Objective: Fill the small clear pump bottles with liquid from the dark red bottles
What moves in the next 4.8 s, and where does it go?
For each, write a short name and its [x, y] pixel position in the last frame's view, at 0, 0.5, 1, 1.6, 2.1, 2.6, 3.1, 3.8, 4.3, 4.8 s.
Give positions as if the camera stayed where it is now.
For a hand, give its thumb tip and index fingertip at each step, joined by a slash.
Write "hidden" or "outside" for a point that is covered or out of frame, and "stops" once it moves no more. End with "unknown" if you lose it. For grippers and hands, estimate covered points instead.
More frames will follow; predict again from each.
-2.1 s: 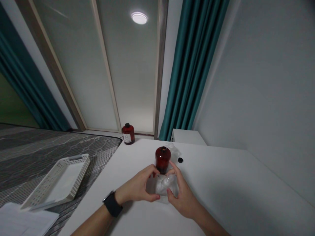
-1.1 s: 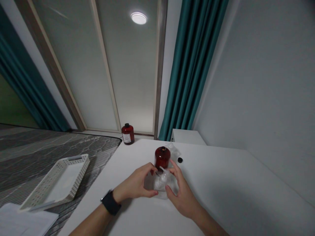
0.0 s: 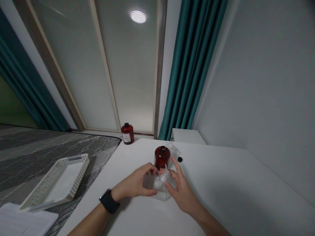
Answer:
clear square pump bottle: [162, 184] [161, 184] [164, 182] [165, 184] [191, 156] [196, 154] stops
left hand: [155, 194]/[158, 175] [156, 193]/[159, 175] [161, 193]/[159, 174] [159, 190]/[160, 172] [156, 176]/[161, 172] [155, 176]/[160, 173] [152, 170]/[156, 171] [152, 170]/[156, 171] [159, 168]/[155, 149] [159, 168]/[158, 151]
right hand: [164, 182]/[171, 158] [164, 181]/[169, 158] [165, 178]/[171, 158] [168, 194]/[171, 157] [192, 159]/[203, 142] [193, 156]/[207, 144] [183, 163]/[183, 150] [181, 163]/[178, 155] [179, 165]/[176, 163] [176, 164]/[175, 165]

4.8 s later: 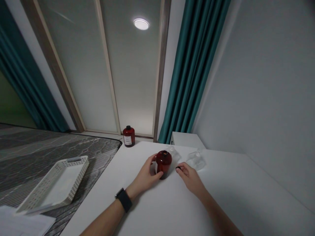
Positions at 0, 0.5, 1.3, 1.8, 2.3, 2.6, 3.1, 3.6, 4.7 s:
dark red bottle: [163, 164] [163, 166] [172, 182] [173, 183] [172, 180] stops
left hand: [161, 172]/[160, 154] [163, 177]/[160, 158] [169, 197]/[169, 169] [168, 190]/[169, 172] [168, 186]/[169, 170] stops

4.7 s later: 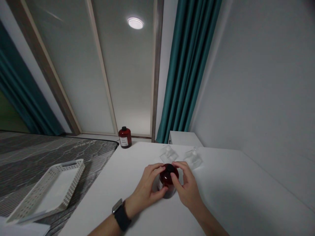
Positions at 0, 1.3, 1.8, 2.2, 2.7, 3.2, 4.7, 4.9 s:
dark red bottle: [168, 180] [169, 182] [169, 182] [168, 181] [169, 181] [163, 179] [140, 164] [136, 154]
black bottle cap: [170, 168] [170, 168] [170, 168] [170, 167] [169, 168] [163, 165] [141, 152] [137, 143]
left hand: [164, 186]/[166, 169] [172, 171]/[169, 168] [171, 170]/[169, 168] [173, 169]/[170, 169] [173, 170]/[171, 169] [159, 165]/[161, 165] [131, 159]/[134, 159] [124, 161]/[128, 159]
right hand: [173, 173]/[171, 164] [173, 180]/[173, 159] [172, 180]/[172, 159] [172, 180]/[172, 157] [172, 179]/[174, 154] [173, 170]/[171, 165] [142, 162]/[141, 150] [137, 151]/[138, 141]

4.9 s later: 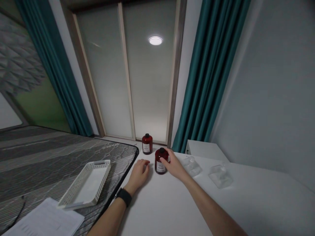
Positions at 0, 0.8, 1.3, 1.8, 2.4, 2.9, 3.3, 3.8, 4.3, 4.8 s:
dark red bottle: [161, 161] [160, 152] [159, 148] [158, 146] stops
black bottle cap: [162, 150] [161, 142] [160, 139] [158, 137] stops
left hand: [148, 166]/[151, 165] [149, 172]/[152, 170] [145, 166]/[144, 157] [147, 157]/[141, 148] [147, 154]/[145, 149] stops

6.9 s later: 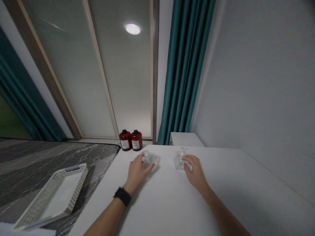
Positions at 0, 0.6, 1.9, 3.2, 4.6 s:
clear square pump bottle: [182, 160] [174, 161] [146, 156] [132, 154] [131, 154]
clear square pump bottle: [151, 161] [153, 167] [133, 156] [120, 155] [120, 155]
left hand: [151, 164]/[146, 155] [151, 175]/[151, 156] [137, 162]/[131, 150] [122, 161]/[118, 156] [123, 161]/[118, 155]
right hand: [185, 164]/[182, 160] [179, 167]/[177, 160] [148, 163]/[149, 148] [133, 161]/[137, 157] [132, 161]/[136, 158]

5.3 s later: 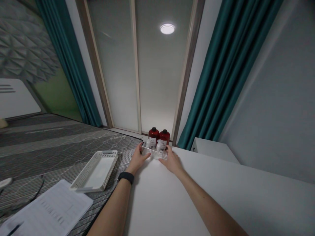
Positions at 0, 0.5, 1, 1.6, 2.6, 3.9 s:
left hand: [149, 153]/[143, 143] [150, 152]/[144, 143] [146, 147]/[139, 140] [188, 188]/[193, 181] [190, 194]/[194, 194] [190, 192]/[195, 194]

